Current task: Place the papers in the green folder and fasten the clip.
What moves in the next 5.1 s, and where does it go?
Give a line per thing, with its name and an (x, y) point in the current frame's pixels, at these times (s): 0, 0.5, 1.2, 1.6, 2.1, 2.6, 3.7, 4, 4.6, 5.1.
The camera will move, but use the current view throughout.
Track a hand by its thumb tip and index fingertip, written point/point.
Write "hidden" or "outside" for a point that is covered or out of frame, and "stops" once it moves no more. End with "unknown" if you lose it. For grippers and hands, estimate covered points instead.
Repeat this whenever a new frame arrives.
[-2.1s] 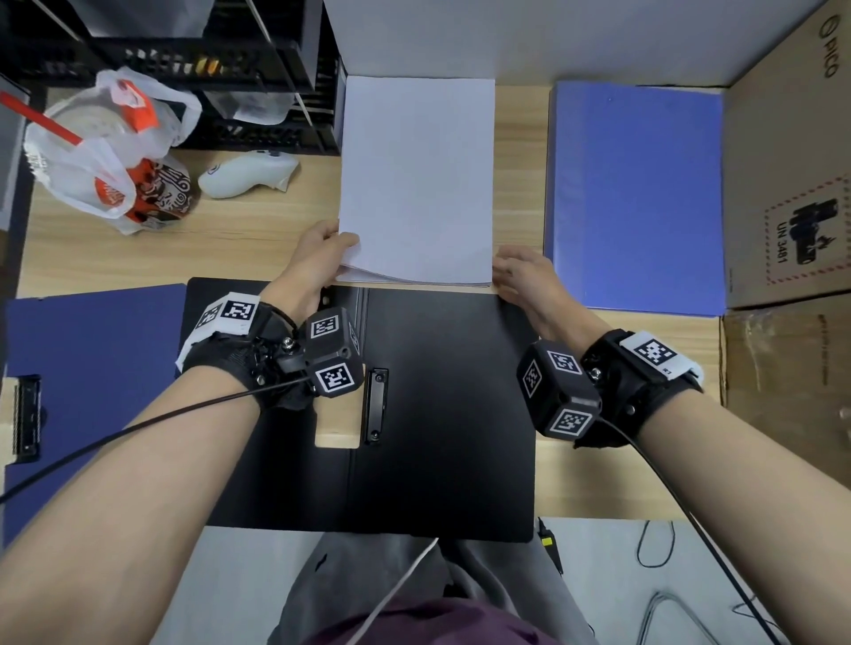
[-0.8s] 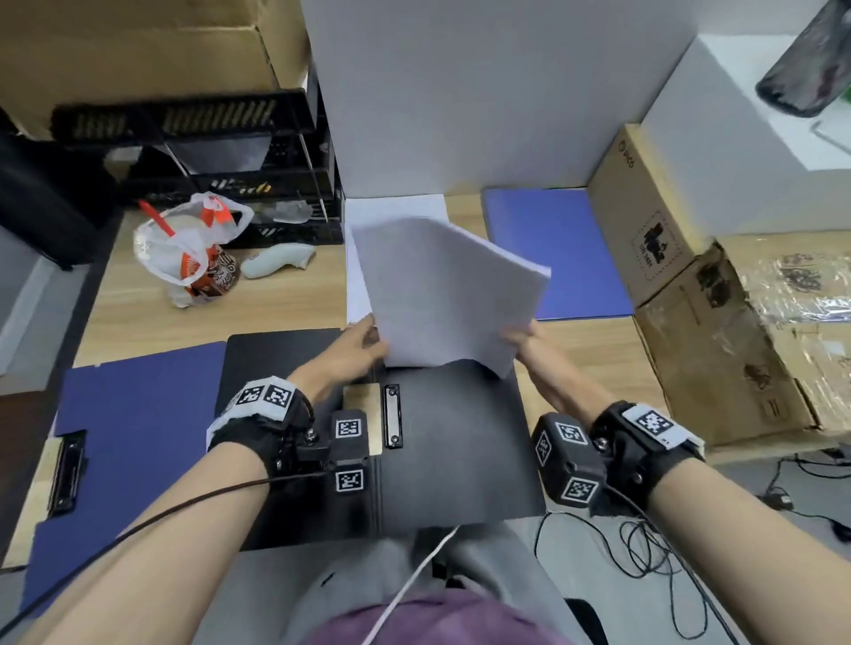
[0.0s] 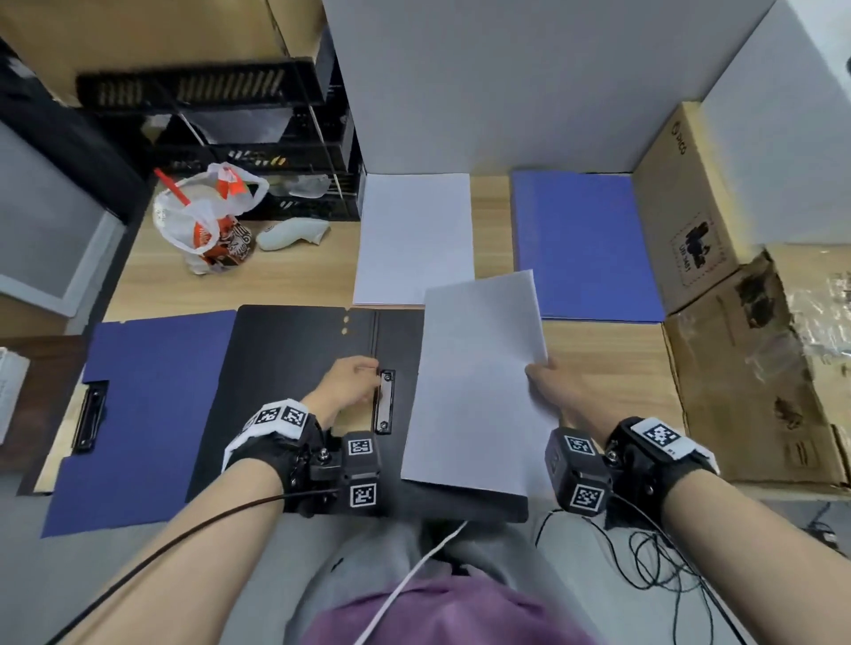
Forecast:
stack of white papers: (479, 383) (468, 411) (450, 405) (445, 386) (445, 386) (445, 386) hidden hidden hidden hidden
green clip folder with black inside: (372, 406) (372, 406) (372, 406) (372, 406) (350, 414) (321, 413) (444, 408) (420, 408) (549, 279) (576, 276)
left hand: (377, 381)/(380, 366) (390, 388)/(372, 373) (361, 392)/(376, 390) (369, 387)/(377, 372) (234, 440)/(230, 420) (205, 424)/(207, 417) (379, 399)/(380, 399) (379, 403)/(369, 400) (513, 268)/(507, 266) (534, 284)/(530, 279)
right hand: (532, 370)/(517, 365) (513, 398)/(496, 391) (490, 392)/(470, 383) (523, 364)/(518, 351) (427, 399)/(416, 396) (402, 412)/(394, 397) (515, 401)/(511, 405) (498, 393)/(492, 404) (617, 364)/(600, 364) (601, 353)/(587, 349)

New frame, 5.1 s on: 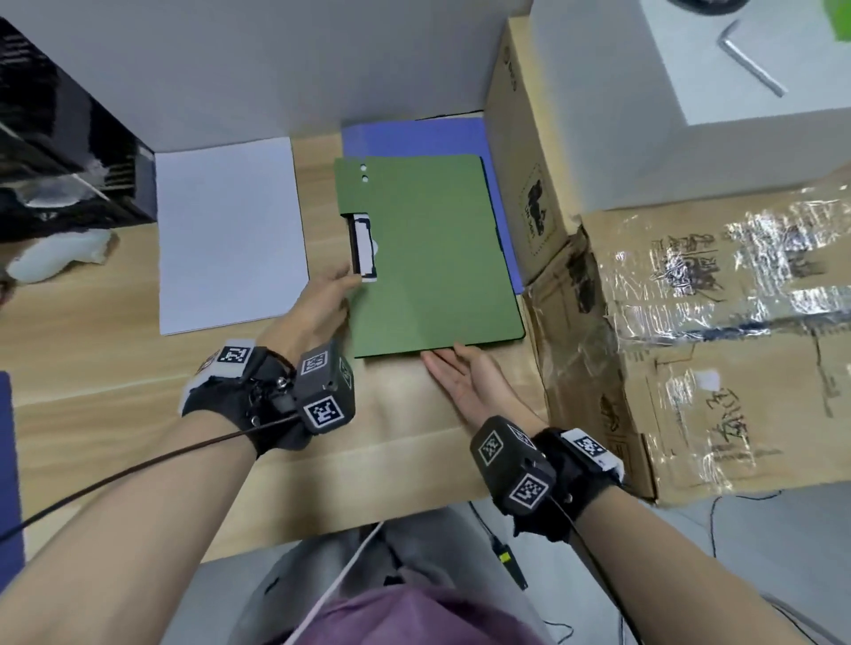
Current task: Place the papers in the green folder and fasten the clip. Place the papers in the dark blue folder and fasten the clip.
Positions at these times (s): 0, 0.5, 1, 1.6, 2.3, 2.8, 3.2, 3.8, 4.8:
green clip folder with black inside: (428, 254) (434, 211) stops
dark blue clip folder with black inside: (8, 472) (8, 472) (8, 472) outside (88, 464) (206, 463) (321, 446) (282, 471) (207, 453)
left hand: (363, 283)/(365, 273) (380, 309)/(380, 278) (337, 320)/(343, 306) outside outside (72, 518)/(74, 507) (225, 460)/(231, 466) (149, 430)/(205, 414) (79, 464)/(86, 428)
right hand: (451, 348)/(441, 342) (450, 309)/(442, 310) (412, 349)/(398, 348) (134, 432)/(129, 439) (90, 468)/(91, 465) (223, 452)/(214, 456) (375, 455)/(372, 451) (232, 403)/(195, 421) (310, 444)/(290, 439)

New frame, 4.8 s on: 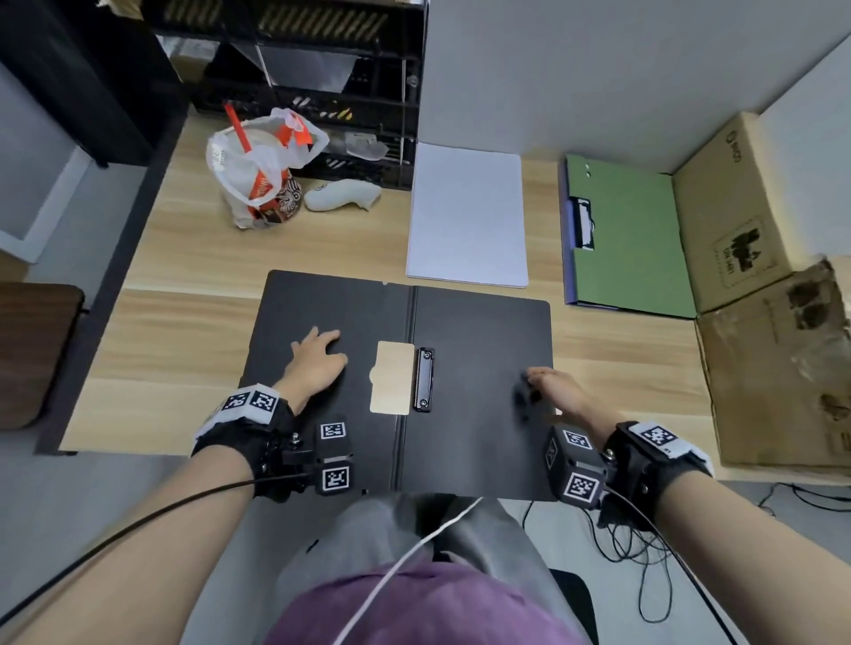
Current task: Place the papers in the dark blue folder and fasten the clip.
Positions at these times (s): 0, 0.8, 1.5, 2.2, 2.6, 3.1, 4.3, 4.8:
stack of white papers: (468, 214) (468, 214) (474, 212) (475, 274) (510, 212) (491, 315) (481, 397) (473, 390)
left hand: (339, 357)/(336, 332) (416, 272)/(402, 260) (446, 241)/(433, 237) (423, 325)/(429, 276) (440, 281)/(437, 222) (407, 320)/(428, 306) (431, 376)/(412, 372) (419, 374)/(421, 376)
right hand: (535, 387)/(517, 380) (522, 290)/(516, 277) (531, 283)/(526, 270) (540, 319)/(529, 299) (558, 290)/(559, 253) (553, 315)/(544, 305) (564, 386)/(546, 366) (558, 384)/(541, 363)

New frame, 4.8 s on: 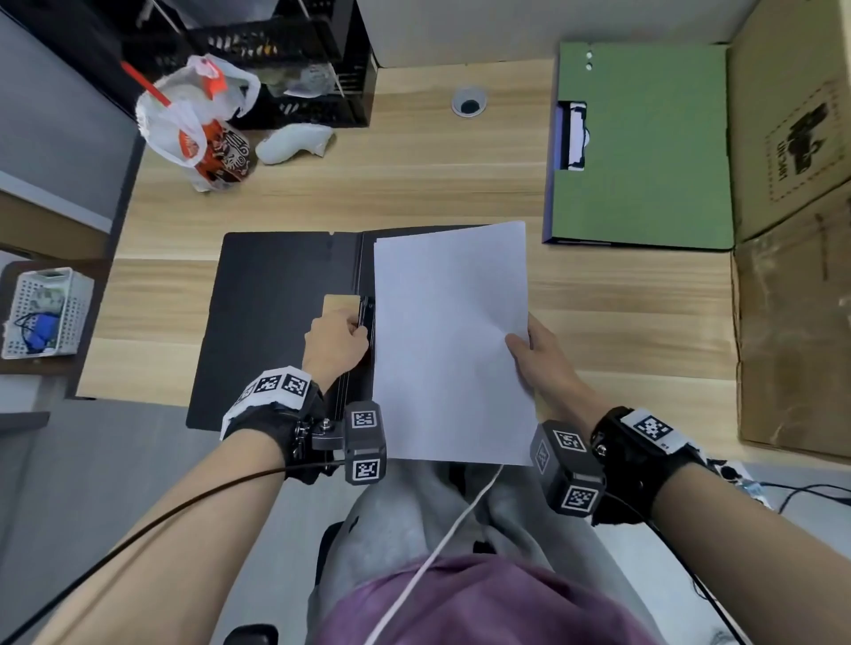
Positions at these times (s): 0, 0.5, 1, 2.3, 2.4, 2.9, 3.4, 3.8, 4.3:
stack of white papers: (452, 346) (437, 339) (475, 328) (475, 328) hidden hidden hidden hidden hidden
dark blue clip folder with black inside: (348, 339) (348, 339) (348, 339) (319, 263) (364, 276) (379, 292) (443, 202) (598, 184) (656, 146)
left hand: (357, 330)/(365, 332) (365, 331)/(353, 327) (354, 330)/(365, 316) (305, 243)/(332, 224) (332, 250)/(355, 237) (318, 317)/(314, 313) (362, 248)/(365, 226) (512, 200)/(521, 192) (550, 214)/(557, 195)
right hand: (512, 339)/(498, 315) (481, 339)/(475, 313) (479, 315)/(469, 302) (357, 220)/(342, 217) (434, 272)/(423, 249) (458, 350)/(451, 338) (506, 265)/(495, 277) (651, 289)/(642, 285) (655, 255)/(642, 252)

